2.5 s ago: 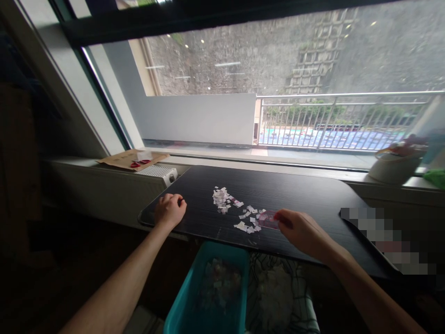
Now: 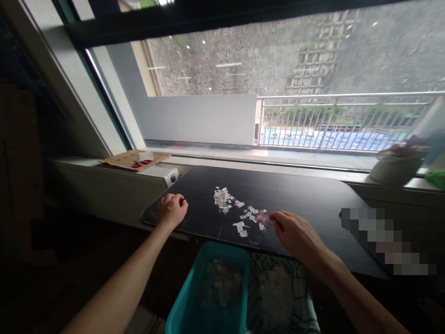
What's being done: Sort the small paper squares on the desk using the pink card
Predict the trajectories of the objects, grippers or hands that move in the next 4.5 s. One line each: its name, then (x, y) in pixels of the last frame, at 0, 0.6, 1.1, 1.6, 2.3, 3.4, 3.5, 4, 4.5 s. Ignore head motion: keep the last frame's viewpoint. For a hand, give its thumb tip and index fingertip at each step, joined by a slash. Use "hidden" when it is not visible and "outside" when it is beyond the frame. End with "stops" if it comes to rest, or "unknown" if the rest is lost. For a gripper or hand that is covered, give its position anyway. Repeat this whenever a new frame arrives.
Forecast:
translucent pink card (protractor): (265, 219) (275, 227) (260, 235) (254, 234) (256, 239) (251, 241) (261, 234) (285, 246) (277, 224)
right hand: (279, 223)/(271, 223) (287, 234)/(279, 233) (275, 240)/(267, 238) (266, 237)/(259, 237) (268, 243)/(260, 243) (264, 249)/(257, 247) (272, 240)/(265, 239) (302, 244)/(292, 246) (292, 228)/(283, 227)

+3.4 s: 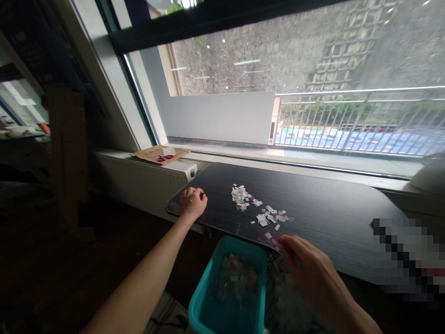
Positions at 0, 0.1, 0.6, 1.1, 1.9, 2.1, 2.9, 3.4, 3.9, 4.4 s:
translucent pink card (protractor): (270, 239) (280, 234) (305, 248) (297, 225) (305, 233) (302, 235) (310, 248) (303, 225) (313, 243) (301, 234)
right hand: (284, 248)/(275, 246) (292, 241)/(283, 239) (325, 249)/(314, 250) (314, 231)/(303, 229) (317, 235)/(307, 235) (320, 236)/(310, 238) (329, 250)/(322, 257) (319, 227)/(311, 229) (331, 247)/(325, 250) (315, 236)/(308, 237)

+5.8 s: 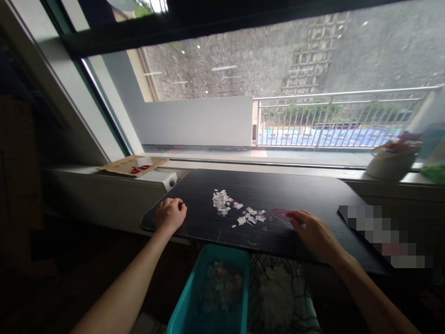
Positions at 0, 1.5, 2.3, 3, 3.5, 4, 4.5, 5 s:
translucent pink card (protractor): (280, 214) (244, 250) (251, 243) (241, 240) (287, 286) hidden hidden hidden
right hand: (294, 219)/(286, 217) (261, 257)/(253, 254) (260, 253)/(253, 248) (252, 247)/(245, 249) (303, 292)/(294, 290) (304, 296)/(296, 295) unknown

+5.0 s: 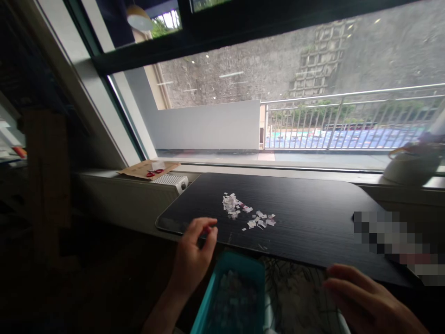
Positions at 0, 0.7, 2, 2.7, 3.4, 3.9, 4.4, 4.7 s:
translucent pink card (protractor): hidden (278, 219) (299, 236) (280, 222) (281, 217) (271, 224) (275, 224) (269, 235)
left hand: (215, 228)/(216, 223) (200, 203)/(195, 200) stops
right hand: (329, 294)/(323, 286) (285, 217)/(282, 218) (308, 232)/(305, 234) (289, 220)/(286, 221) (290, 219)/(287, 217) (280, 220)/(278, 219) (284, 223)/(281, 222) (280, 230)/(277, 229)

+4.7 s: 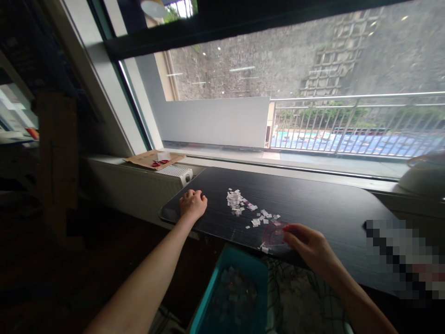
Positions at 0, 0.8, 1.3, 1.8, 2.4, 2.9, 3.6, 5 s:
translucent pink card (protractor): (275, 235) (275, 220) (265, 216) (281, 219) (295, 225) (310, 234) (298, 234) (313, 242)
small clump of white paper squares: hidden hidden (256, 222) (269, 232) (283, 238) (293, 245) (302, 251) (296, 255)
right hand: (286, 231)/(283, 230) (284, 220)/(282, 220) (274, 217)/(271, 215) (286, 217)/(283, 216) (304, 223)/(300, 223) (322, 234)/(316, 232) (308, 235)/(303, 232) (326, 244)/(320, 239)

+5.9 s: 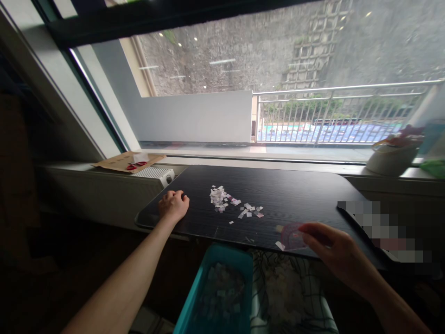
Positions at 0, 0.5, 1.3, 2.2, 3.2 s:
translucent pink card (protractor): (292, 236) (294, 235) (288, 234) (249, 222) (296, 238)
right hand: (300, 233)/(296, 230) (302, 232)/(299, 228) (299, 232)/(296, 228) (256, 221)/(253, 217) (304, 234)/(300, 232)

